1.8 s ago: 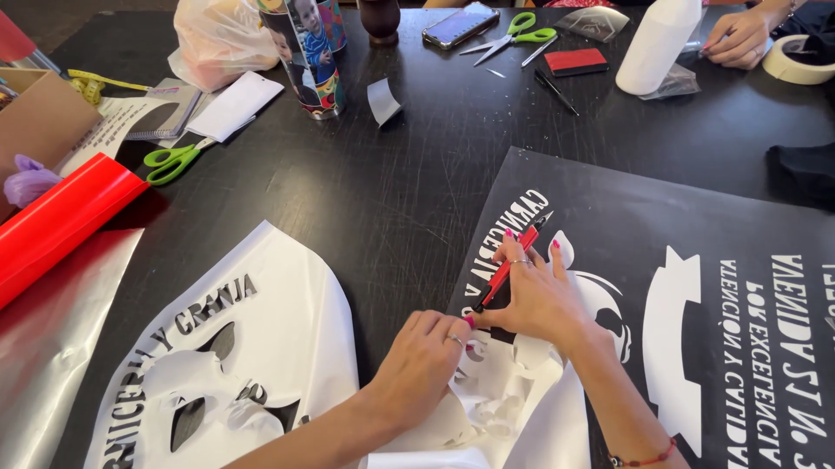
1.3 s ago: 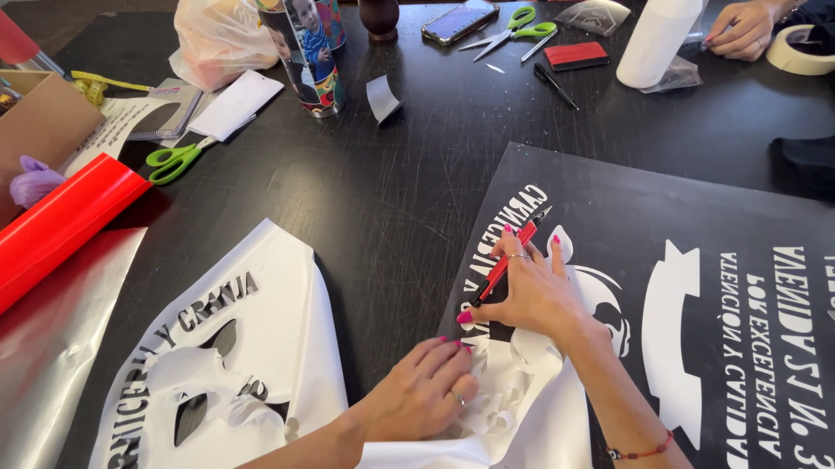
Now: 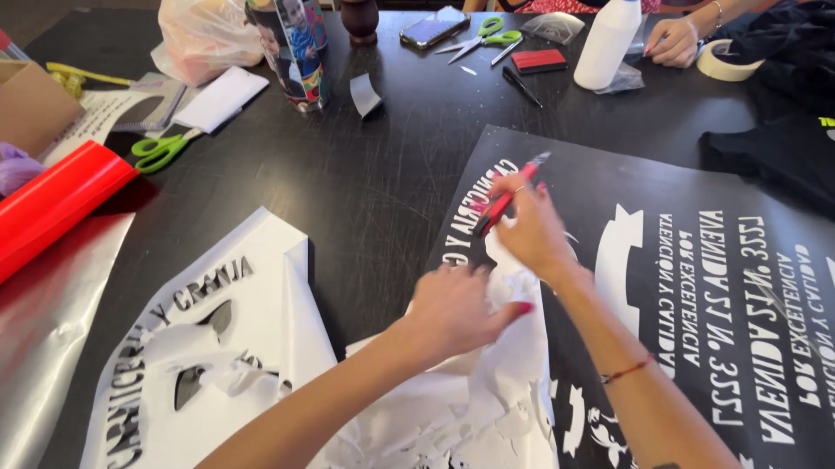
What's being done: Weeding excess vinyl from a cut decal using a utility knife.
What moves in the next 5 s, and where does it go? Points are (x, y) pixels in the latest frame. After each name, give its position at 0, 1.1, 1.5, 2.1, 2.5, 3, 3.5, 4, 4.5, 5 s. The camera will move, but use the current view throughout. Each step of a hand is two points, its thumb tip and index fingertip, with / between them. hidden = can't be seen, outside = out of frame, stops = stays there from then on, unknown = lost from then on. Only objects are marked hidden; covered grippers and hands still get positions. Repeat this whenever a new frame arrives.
red and black utility knife: (509, 195) (548, 250) (538, 243) (539, 239) (539, 241) (537, 242) (540, 243) (563, 231) (555, 233) (552, 234)
white excess vinyl sheet: (424, 384) (438, 358) (440, 351) (438, 345) (411, 364) (398, 367) (409, 374) (412, 368) (406, 362) (380, 369)
left hand: (524, 304)/(483, 281) (519, 309)/(502, 283) (517, 229)/(492, 239) (487, 261)/(485, 280) (509, 331)/(501, 343) (460, 374)/(447, 385) (427, 289)/(436, 287) (522, 295)/(505, 293) (498, 295)/(487, 307) (486, 337)/(473, 339)
right hand: (492, 220)/(494, 196) (540, 252)/(531, 237) (540, 256)/(527, 231) (544, 246)/(529, 240) (547, 252)/(528, 240) (548, 255)/(527, 240) (548, 257)/(528, 245) (536, 257)/(530, 238) (525, 268)/(525, 246) (521, 267)/(521, 232)

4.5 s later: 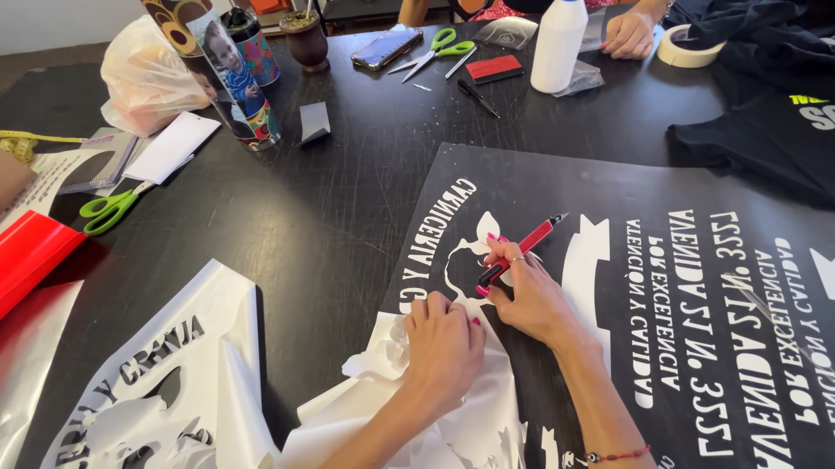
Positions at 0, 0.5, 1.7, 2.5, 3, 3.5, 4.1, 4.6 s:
red and black utility knife: (521, 250) (517, 251) (517, 254) (518, 251) (519, 250) (533, 242) (598, 238) (524, 279)
white excess vinyl sheet: (378, 404) (349, 416) (343, 413) (352, 415) (361, 394) (352, 418) (327, 448) (301, 427)
left hand: (471, 320)/(462, 334) (459, 369)/(447, 373) (392, 417)/(380, 419) (454, 302)/(444, 282) (455, 285)/(448, 245) (431, 316)/(416, 271) (318, 401)/(310, 366) (212, 420)/(223, 401)
right hand: (493, 290)/(491, 267) (488, 290)/(485, 252) (489, 294)/(489, 271) (485, 297)/(491, 269) (485, 292)/(490, 269) (517, 266)/(495, 235) (594, 252)/(591, 237) (524, 266)/(504, 269)

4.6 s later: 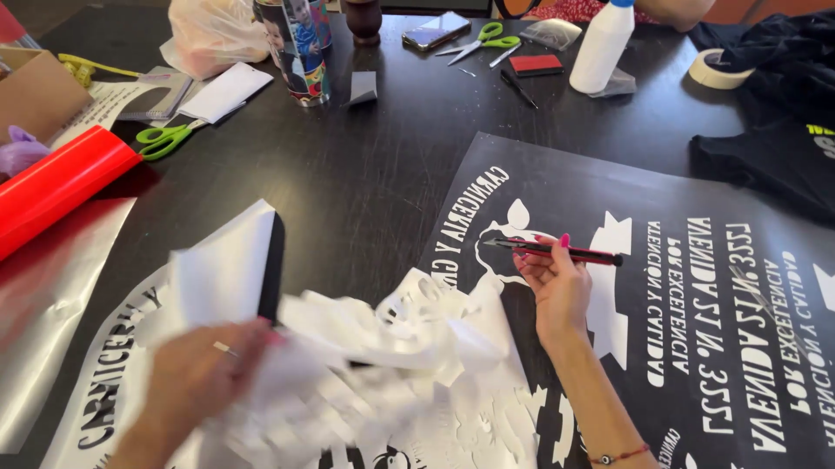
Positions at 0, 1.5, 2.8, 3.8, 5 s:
red and black utility knife: (557, 251) (530, 262) (471, 302) stops
white excess vinyl sheet: (333, 365) (298, 366) (287, 364) (287, 356) (295, 351)
left hand: (255, 343)/(266, 329) (483, 390)/(477, 401) (405, 364)/(413, 363) (449, 341)/(436, 349) (430, 395)/(413, 417)
right hand: (559, 239)/(539, 241) (522, 252)/(504, 256) (477, 322)/(444, 288) (459, 312)/(447, 286) (474, 318)/(450, 287)

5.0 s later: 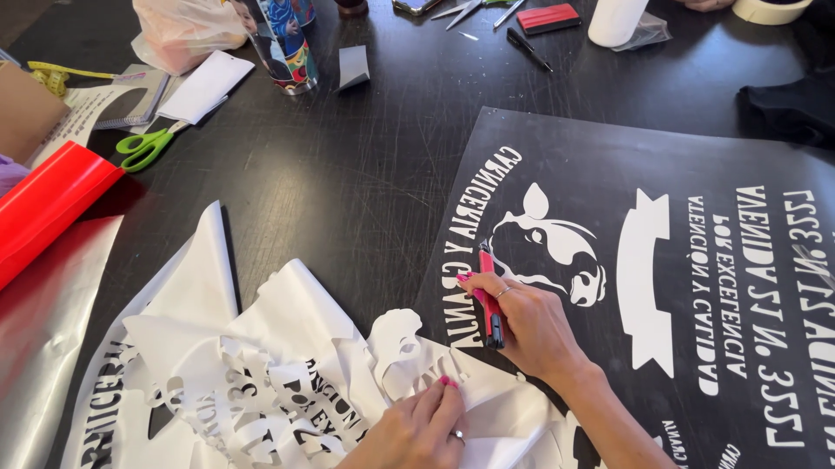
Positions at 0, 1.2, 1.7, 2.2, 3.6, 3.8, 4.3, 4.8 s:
red and black utility knife: (491, 297) (521, 270) (649, 321) (819, 390) (626, 416) (634, 409) (615, 416) (622, 416)
white excess vinyl sheet: (300, 371) (313, 399) (302, 409) (308, 412) (312, 410) (316, 409) (304, 407) (310, 398)
left hand: (451, 408)/(435, 432) outside/(284, 417) outside/(142, 454) (298, 405)/(296, 395) (509, 452)/(515, 442) outside/(541, 462) outside outside
right hand: (495, 317)/(466, 286) (507, 277)/(491, 263) (763, 230)/(765, 182) outside/(822, 383) (632, 382)/(609, 430) (644, 368)/(622, 418) (608, 401)/(598, 419) (600, 406)/(580, 434)

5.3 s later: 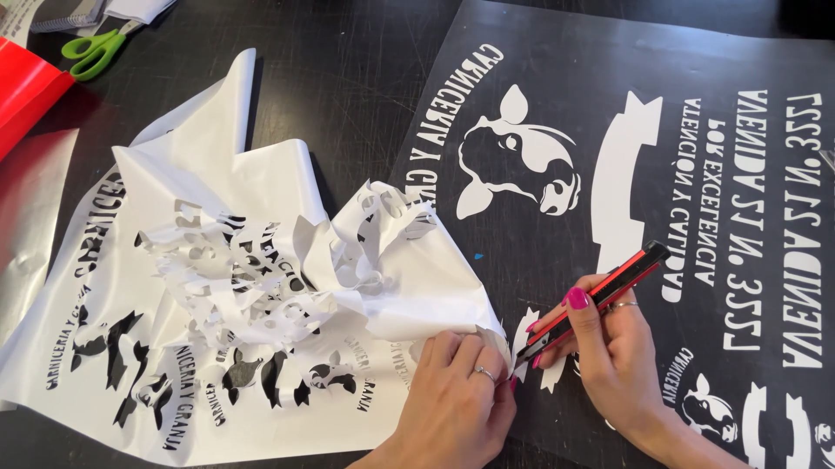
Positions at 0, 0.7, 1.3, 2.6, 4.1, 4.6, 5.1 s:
red and black utility knife: (594, 304) (597, 298) (601, 294) (576, 453) (555, 451) (542, 450) (542, 450)
white excess vinyl sheet: (261, 287) (262, 284) (267, 266) (239, 290) (235, 299) stops
left hand: (502, 380)/(495, 373) (492, 378)/(485, 379) (476, 375)/(476, 382) (484, 387)/(468, 370) (482, 394)/(465, 380) stops
right hand: (572, 294)/(560, 309) (578, 288)/(569, 298) (592, 277)/(575, 286) (549, 445)/(526, 365) (607, 423)/(526, 373) (534, 428)/(523, 365) (557, 412)/(516, 367)

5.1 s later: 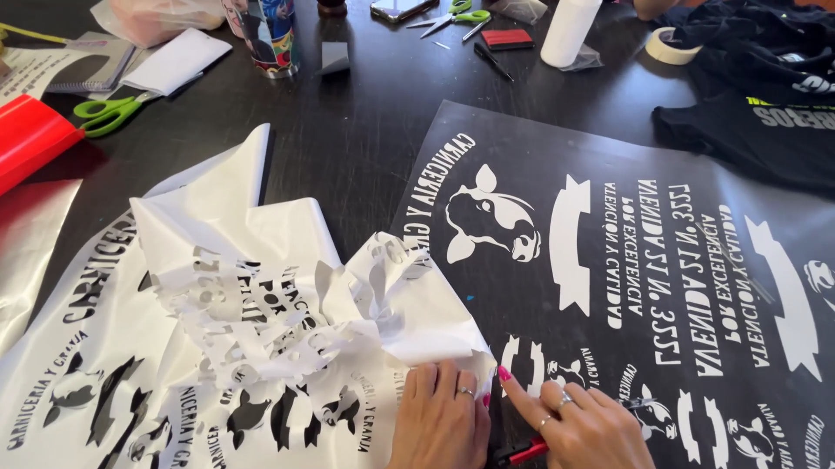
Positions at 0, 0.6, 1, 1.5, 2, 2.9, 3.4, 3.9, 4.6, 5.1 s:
red and black utility knife: (532, 451) (636, 320) (582, 312) (576, 318) (568, 319) stops
white excess vinyl sheet: (254, 326) (278, 322) (286, 316) (292, 307) (294, 307) (292, 302) (293, 302) (307, 300) (306, 298) (293, 302)
left hand: (481, 402)/(465, 393) (481, 376)/(463, 372) (475, 361)/(491, 345) (457, 344)/(471, 343) (506, 389)/(482, 379) (476, 385)/(472, 383) (474, 383)/(473, 379) (470, 349)/(486, 352) (454, 349)/(476, 347) (437, 361)/(474, 348)
right hand: (541, 418)/(505, 380) (626, 299)/(590, 307) (558, 326)/(560, 309) (542, 333)/(527, 335) (538, 338)/(545, 323) (540, 334)/(545, 323) (542, 333)/(546, 322) (542, 333)/(548, 321) (540, 332)/(546, 321) (541, 337)/(551, 382)

